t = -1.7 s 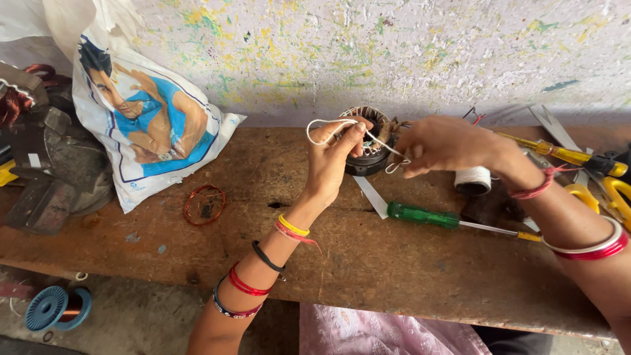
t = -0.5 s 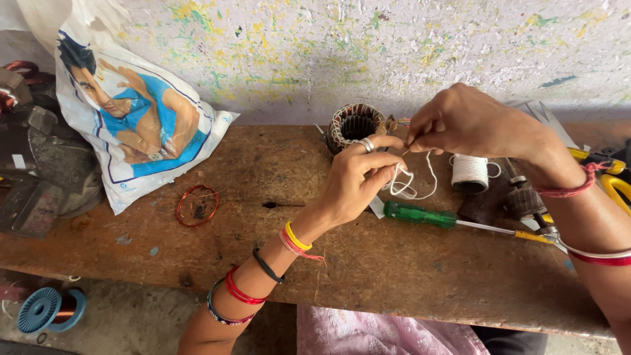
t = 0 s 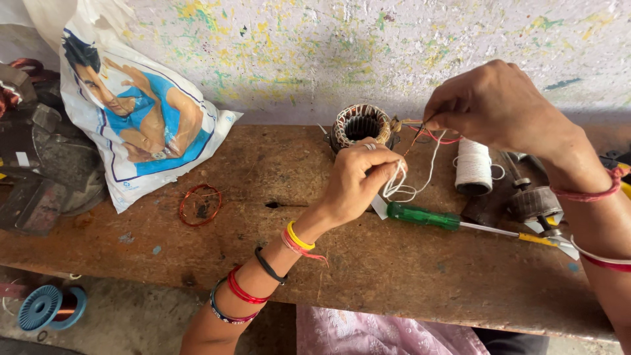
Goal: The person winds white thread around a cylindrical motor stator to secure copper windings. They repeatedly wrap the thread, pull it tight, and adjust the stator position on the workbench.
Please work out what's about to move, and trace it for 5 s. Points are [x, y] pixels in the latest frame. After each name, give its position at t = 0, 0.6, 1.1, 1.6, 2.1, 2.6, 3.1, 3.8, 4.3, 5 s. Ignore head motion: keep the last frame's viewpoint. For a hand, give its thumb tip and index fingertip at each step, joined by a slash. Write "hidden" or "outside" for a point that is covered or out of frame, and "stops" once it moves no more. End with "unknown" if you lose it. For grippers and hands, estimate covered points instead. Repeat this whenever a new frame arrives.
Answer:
cylindrical motor stator: [361, 131] [361, 131] [361, 131] [361, 131] [366, 138] stops
left hand: [397, 165]/[400, 165] [405, 193]/[403, 190] [403, 184]/[413, 170] [433, 218]/[434, 209] [372, 145]/[374, 138] [367, 137]/[366, 133] [369, 132]/[369, 134] [375, 131]/[375, 124] stops
right hand: [436, 122]/[432, 116] [431, 112]/[431, 104] [412, 114]/[405, 119] [392, 158]/[389, 151] [407, 134]/[405, 127] [438, 96]/[426, 92] [417, 148]/[420, 143] [415, 154]/[424, 153] [410, 154]/[419, 149] [406, 152]/[419, 157]

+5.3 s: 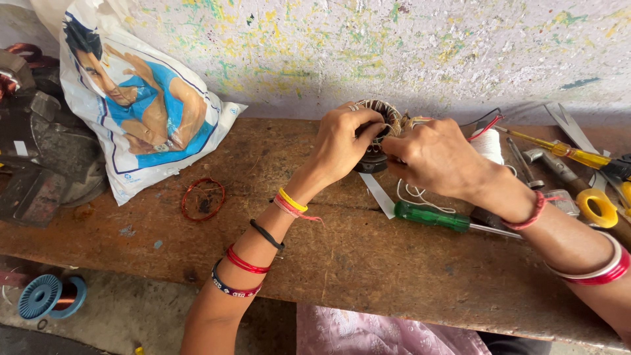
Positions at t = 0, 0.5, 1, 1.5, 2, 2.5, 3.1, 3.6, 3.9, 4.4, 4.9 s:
white thread with wire needle: [412, 191] [414, 186] [412, 180] [416, 177] [415, 181] [414, 180] [418, 182] [414, 171] stops
left hand: [382, 126]/[381, 121] [381, 126]/[382, 121] [378, 119]/[380, 117] [372, 119]/[372, 116] [370, 119]/[370, 115] [369, 119]/[370, 117] [372, 118]/[372, 114] [374, 117]/[374, 119] [369, 111]/[372, 116] [370, 107]/[376, 110] [370, 111]/[372, 114]
right hand: [392, 163]/[402, 155] [392, 171]/[399, 158] [393, 151]/[388, 126] [405, 123]/[396, 117] [396, 128]/[391, 135] [385, 105]/[382, 103] [392, 101]/[392, 99] [392, 96]/[397, 84] [390, 94]/[394, 69] [387, 112]/[380, 79] [401, 120]/[378, 104]

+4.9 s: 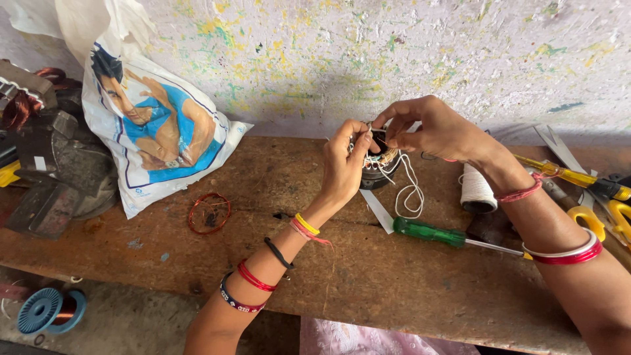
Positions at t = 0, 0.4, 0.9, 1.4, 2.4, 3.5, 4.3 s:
white thread with wire needle: [408, 185] [408, 186] [410, 186] [408, 187] [393, 156] [393, 136] [395, 159]
right hand: [397, 142]/[376, 126] [389, 129]/[375, 118] [392, 158]/[374, 147] [400, 147]/[399, 147] [445, 58]/[440, 55] [459, 44]/[452, 58] [391, 165]/[387, 151]

